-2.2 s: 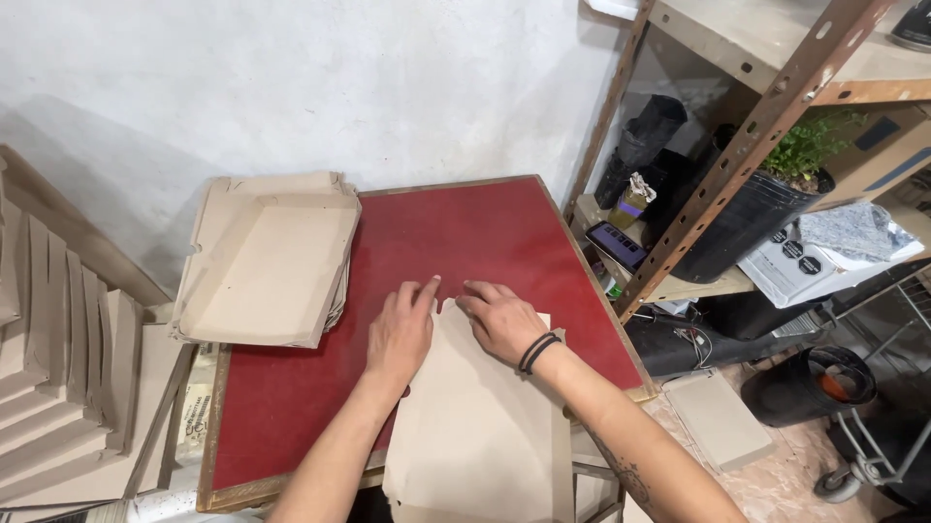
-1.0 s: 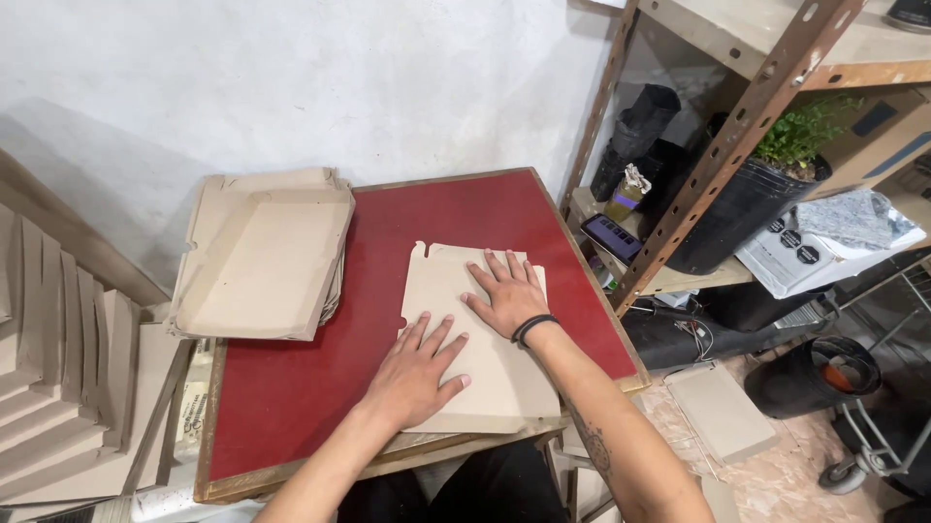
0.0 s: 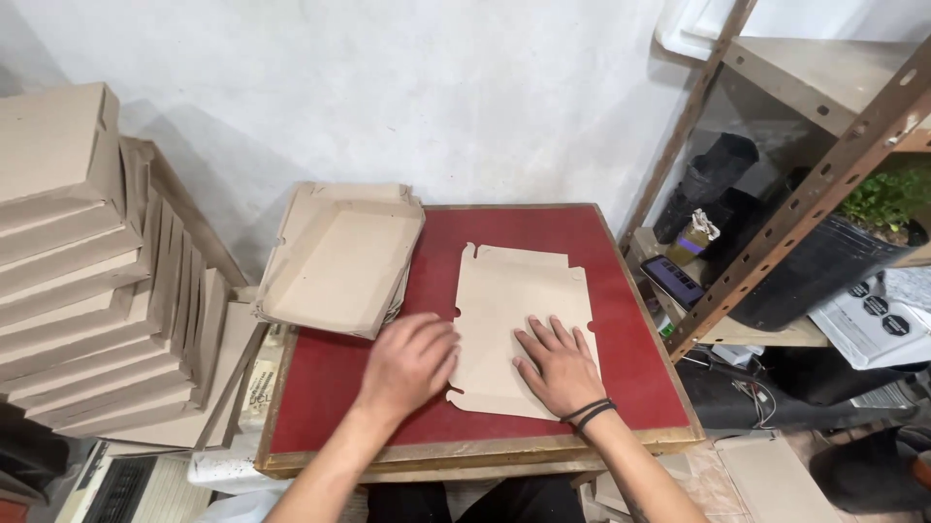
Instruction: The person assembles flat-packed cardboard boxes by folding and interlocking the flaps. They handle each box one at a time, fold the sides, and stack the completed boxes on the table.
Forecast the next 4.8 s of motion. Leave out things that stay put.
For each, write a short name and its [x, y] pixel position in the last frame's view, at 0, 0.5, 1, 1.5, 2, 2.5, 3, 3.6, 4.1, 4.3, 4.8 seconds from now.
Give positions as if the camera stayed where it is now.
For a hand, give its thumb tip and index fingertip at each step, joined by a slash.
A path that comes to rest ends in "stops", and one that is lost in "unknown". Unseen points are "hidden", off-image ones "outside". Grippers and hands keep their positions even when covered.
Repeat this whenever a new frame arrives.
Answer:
flat cardboard box blank: [521, 327] [499, 347] [504, 359] [518, 374] [525, 376] [534, 397] stops
cardboard box blank with creased side flaps: [342, 267] [350, 283] [502, 343] [510, 360] [523, 370] [529, 388] [532, 389] [530, 391] [528, 395] [528, 394] [529, 386]
left hand: [458, 346]/[456, 338] [411, 350]/[398, 339] [574, 455]/[563, 405] [445, 331]/[440, 320] [456, 326]/[449, 319] [458, 342]/[454, 335] [462, 343]/[456, 336] [463, 345]/[457, 323] [471, 333]/[469, 309] [463, 335]/[456, 310] [442, 353]/[453, 323]
right hand: [516, 362]/[515, 335] [501, 383]/[495, 354] [566, 323]/[560, 305] [569, 344]/[562, 317] [580, 354]/[573, 325] [594, 378]/[581, 345] [599, 376]/[576, 341] [495, 309]/[485, 304] [489, 316]/[475, 319] [490, 316]/[478, 316] [500, 359]/[504, 333]

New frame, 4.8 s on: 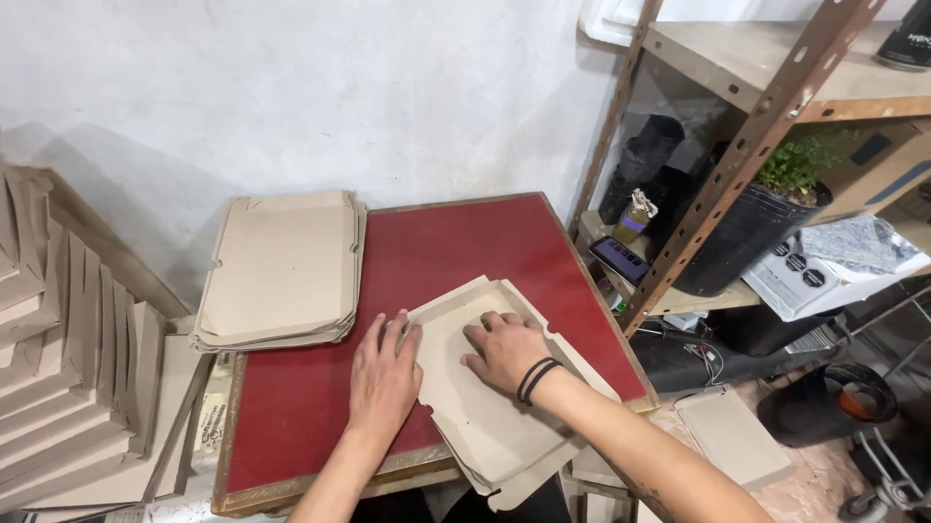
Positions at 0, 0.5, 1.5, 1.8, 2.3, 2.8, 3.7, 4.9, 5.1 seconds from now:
flat cardboard box blank: [503, 389] [492, 391] [501, 388] [499, 389] [511, 389] [503, 369] hidden hidden hidden
left hand: [409, 361]/[416, 329] [426, 336]/[429, 310] [425, 344]/[432, 320] [429, 348]/[431, 323] [415, 355]/[414, 333] [405, 369]/[390, 357] [430, 342]/[431, 305] [425, 356]/[411, 316] [429, 373]/[436, 313]
right hand: [468, 358]/[469, 331] [474, 395]/[447, 371] [459, 327]/[443, 325] [455, 326]/[440, 326] [463, 325]/[449, 320] [475, 354]/[468, 339] [457, 315]/[447, 300] [447, 319]/[438, 300] [440, 340]/[431, 320]

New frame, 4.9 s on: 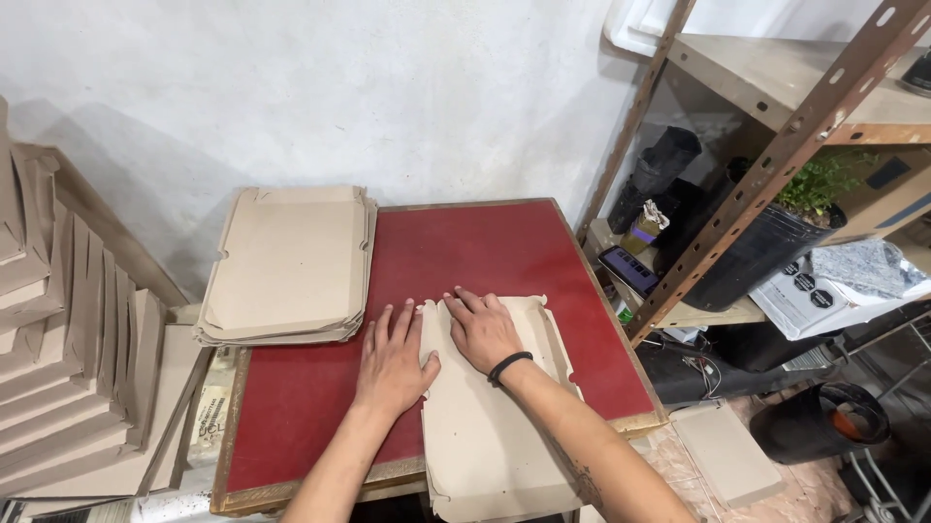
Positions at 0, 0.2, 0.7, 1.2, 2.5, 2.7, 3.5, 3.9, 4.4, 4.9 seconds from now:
cardboard box blank with creased side flaps: [502, 402] [514, 400] [512, 397] [517, 387] [513, 391] [514, 390] [513, 391] [513, 391] [505, 393] [499, 381]
left hand: [431, 356]/[419, 315] [435, 373]/[445, 313] [447, 330]/[442, 288] [431, 339]/[444, 310] [430, 338]/[441, 316] [434, 339]/[444, 318] [435, 344]/[440, 318] [435, 343]/[440, 317] [421, 350]/[422, 329] [434, 365]/[435, 348]
right hand: [455, 319]/[446, 299] [447, 341]/[439, 320] [443, 403]/[421, 392] [456, 339]/[451, 328] [461, 336]/[448, 324] [458, 338]/[444, 327] [456, 340]/[442, 331] [456, 341]/[443, 331] [457, 337]/[441, 321] [493, 361]/[488, 336]

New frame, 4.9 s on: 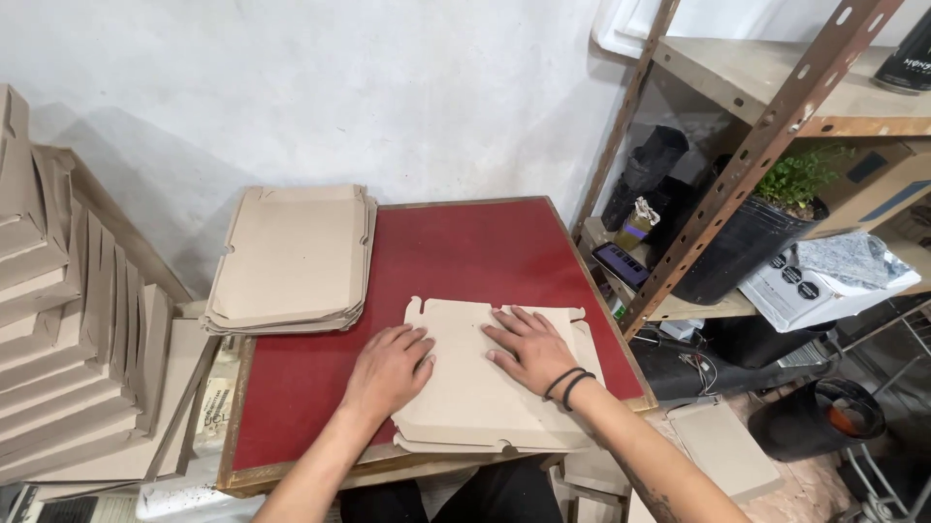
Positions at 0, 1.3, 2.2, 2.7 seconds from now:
cardboard box blank with creased side flaps: [495, 373] [447, 354] [287, 227] [298, 243]
left hand: [431, 358]/[432, 342] [381, 346]/[370, 309] [212, 305]/[194, 281] [251, 306]/[226, 287]
right hand: [488, 353]/[483, 330] [514, 367]/[514, 338] [362, 258]/[377, 236] [357, 295]/[360, 281]

